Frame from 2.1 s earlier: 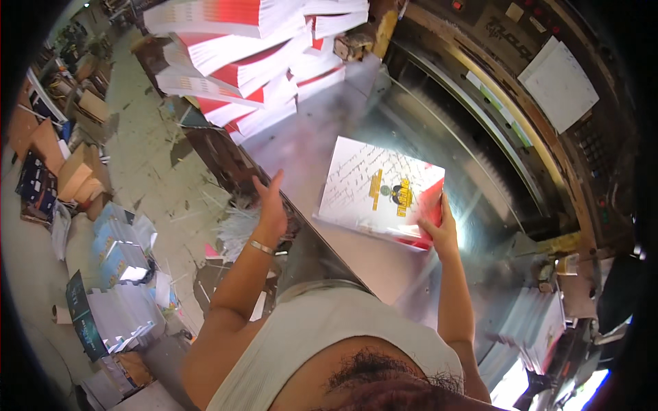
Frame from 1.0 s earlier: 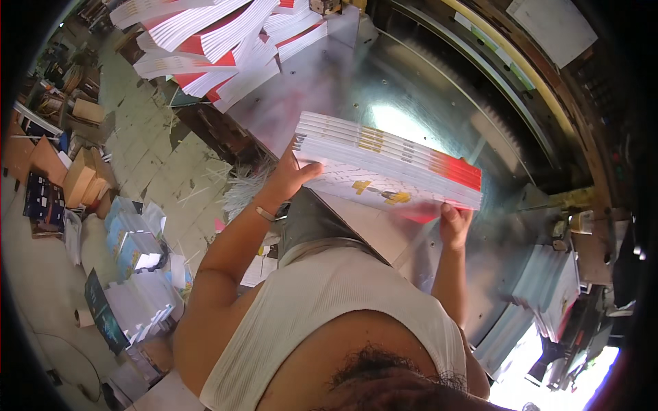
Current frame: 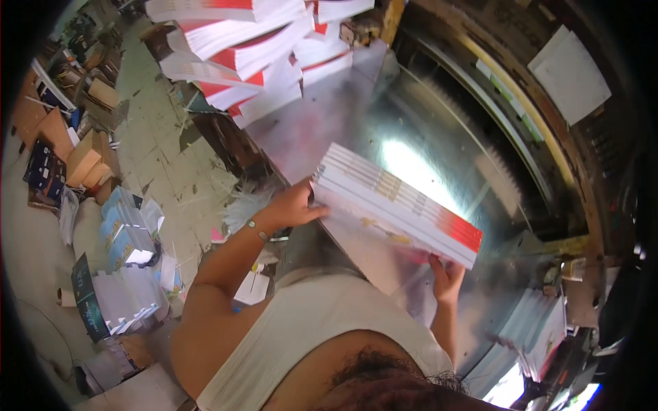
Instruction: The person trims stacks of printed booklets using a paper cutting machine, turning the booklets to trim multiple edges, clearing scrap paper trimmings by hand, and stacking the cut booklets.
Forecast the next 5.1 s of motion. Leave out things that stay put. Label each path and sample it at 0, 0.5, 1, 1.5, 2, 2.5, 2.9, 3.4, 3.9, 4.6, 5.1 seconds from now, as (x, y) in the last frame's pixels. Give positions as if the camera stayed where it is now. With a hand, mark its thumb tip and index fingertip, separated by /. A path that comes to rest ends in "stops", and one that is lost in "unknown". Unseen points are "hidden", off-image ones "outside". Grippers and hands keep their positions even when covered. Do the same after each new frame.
stack of red and white booklets: (396, 206) (397, 190) outside outside outside outside stops
stack of red and white booklets: (540, 331) (540, 331) (540, 331) (540, 331) (540, 331) (540, 331) (540, 331) (540, 331) (541, 337) (537, 327) (464, 242)
right hand: (435, 255)/(442, 241) (436, 248)/(441, 235) outside outside outside (483, 103)/(479, 86) (446, 243)/(452, 232) (487, 356)/(502, 355) (518, 358)/(537, 348) (514, 365)/(530, 355) (520, 290)/(517, 277)

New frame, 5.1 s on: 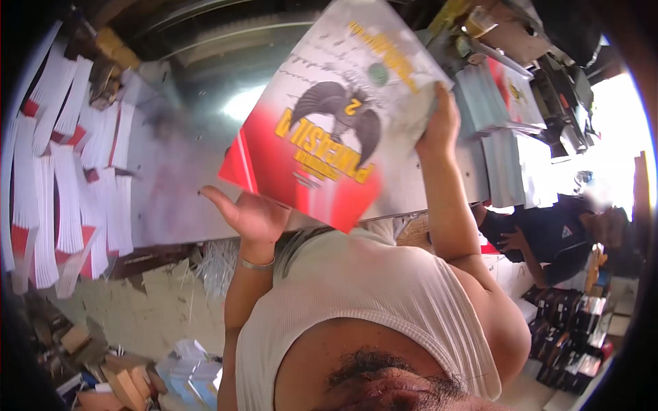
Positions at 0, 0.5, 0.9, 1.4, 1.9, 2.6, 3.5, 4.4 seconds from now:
stack of red and white booklets: (334, 115) (256, 169) (254, 175) (254, 174) (254, 171) (239, 166) (228, 178) (235, 134)
stack of red and white booklets: (511, 95) (511, 95) (494, 53) (490, 49) (548, 120) (404, 143) stops
left hand: (221, 178)/(254, 142) (199, 179)/(198, 170) (195, 185)/(193, 176) (195, 187)/(194, 179) (190, 179)/(197, 176) (183, 208)/(158, 193) (231, 217)/(209, 198) (176, 205)/(180, 171)
right hand: (437, 84)/(421, 77) (463, 112)/(471, 101) (477, 66)/(493, 59) (487, 48)/(503, 45) (602, 134)/(603, 125) (415, 88)/(427, 54) (275, 142)/(240, 113) (283, 141)/(283, 101)

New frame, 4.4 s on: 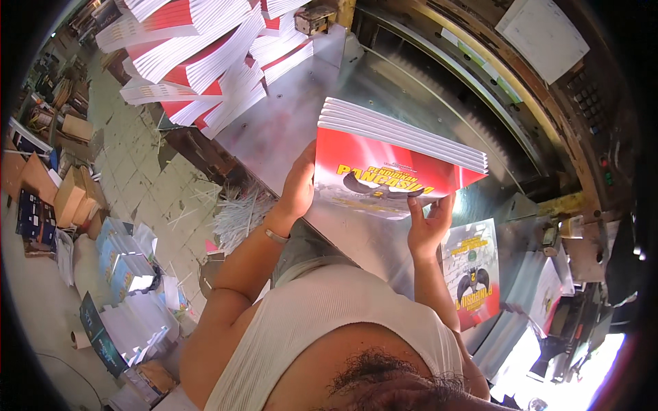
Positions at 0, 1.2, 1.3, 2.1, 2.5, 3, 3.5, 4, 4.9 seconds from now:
stack of red and white booklets: (393, 162) (371, 141) (368, 143) (349, 150) (353, 145) (361, 148) (414, 120) (418, 84) (420, 86)
left hand: (307, 155)/(330, 138) (293, 152)/(289, 131) (296, 152)/(291, 129) (294, 161)/(294, 137) (295, 160)/(289, 132) (291, 158)/(295, 142) (292, 190)/(291, 169) (284, 166)/(284, 143) (430, 81)/(389, 60)
right hand: (408, 199)/(434, 176) (426, 166)/(446, 150) (414, 166)/(431, 148) (372, 193)/(394, 163) (374, 187)/(395, 164) (367, 193)/(375, 171) (431, 146)/(422, 93) (475, 164)/(464, 125) (467, 128)/(463, 128)

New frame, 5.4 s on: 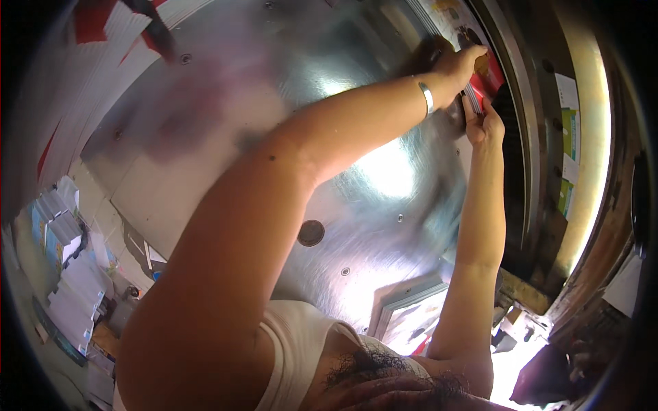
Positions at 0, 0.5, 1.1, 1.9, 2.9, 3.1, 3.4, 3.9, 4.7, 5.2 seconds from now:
stack of red and white booklets: (465, 51) (479, 80) (490, 89) hidden (530, 231) stops
stack of red and white booklets: (413, 319) (413, 319) (401, 318) (269, 264) (331, 313) (338, 311) (338, 313) (358, 331) (344, 294) (359, 282)
left hand: (488, 50)/(472, 56) (487, 44)/(497, 58) (451, 76)/(446, 71) (188, 278)/(203, 251) (257, 296)/(250, 267) (259, 292)/(252, 264) (262, 297)/(256, 275) (264, 297)/(256, 273) (255, 274)/(246, 246) (283, 290)/(274, 263)
right hand: (483, 98)/(478, 95) (464, 115)/(487, 115) (416, 330)/(437, 320) (292, 267)/(303, 224) (388, 351)/(423, 368) (378, 361)/(408, 376) (393, 348)/(434, 356) (437, 379)/(443, 368) (437, 344)/(441, 321) (382, 309)/(404, 302)

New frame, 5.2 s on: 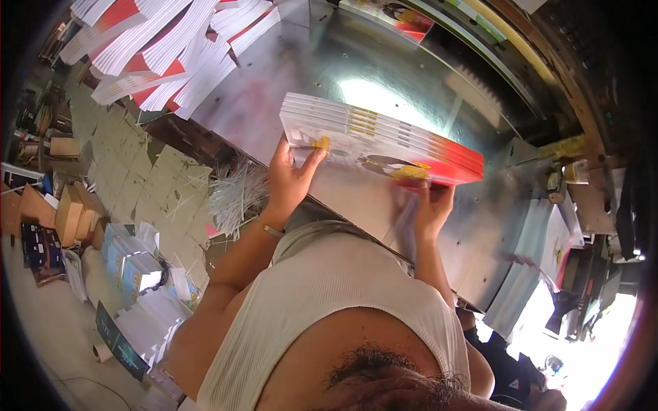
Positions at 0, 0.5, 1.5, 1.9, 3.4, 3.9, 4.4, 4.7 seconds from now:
stack of red and white booklets: (378, 142) (388, 143) (458, 131) (473, 80) (468, 70) (464, 62) (459, 59) (457, 62)
left hand: (321, 151)/(310, 130) (311, 154)/(310, 138) (422, 110)/(413, 107) (441, 52)/(414, 38) (446, 38)/(457, 46) (431, 27)/(426, 35) outside/(371, 18) unknown
right hand: (422, 181)/(438, 169) (423, 187)/(431, 173) (489, 180)/(489, 178) (504, 116)/(505, 116) (519, 100)/(512, 106) (483, 73)/(464, 66) (479, 71)/(464, 76) (479, 71)/(464, 75)

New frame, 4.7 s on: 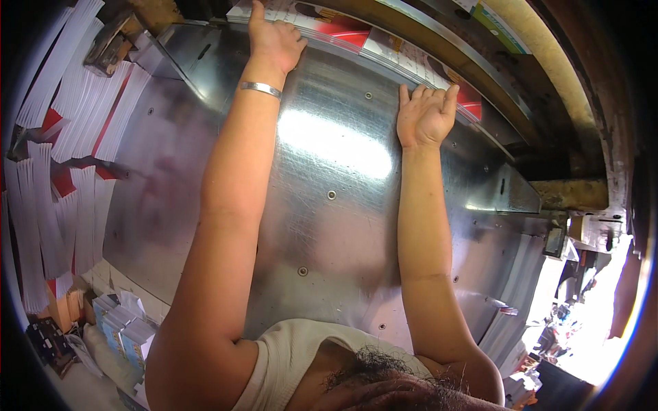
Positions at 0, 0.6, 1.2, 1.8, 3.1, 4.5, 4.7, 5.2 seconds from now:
right hand: (461, 88)/(436, 95) (458, 87)/(433, 77) unknown

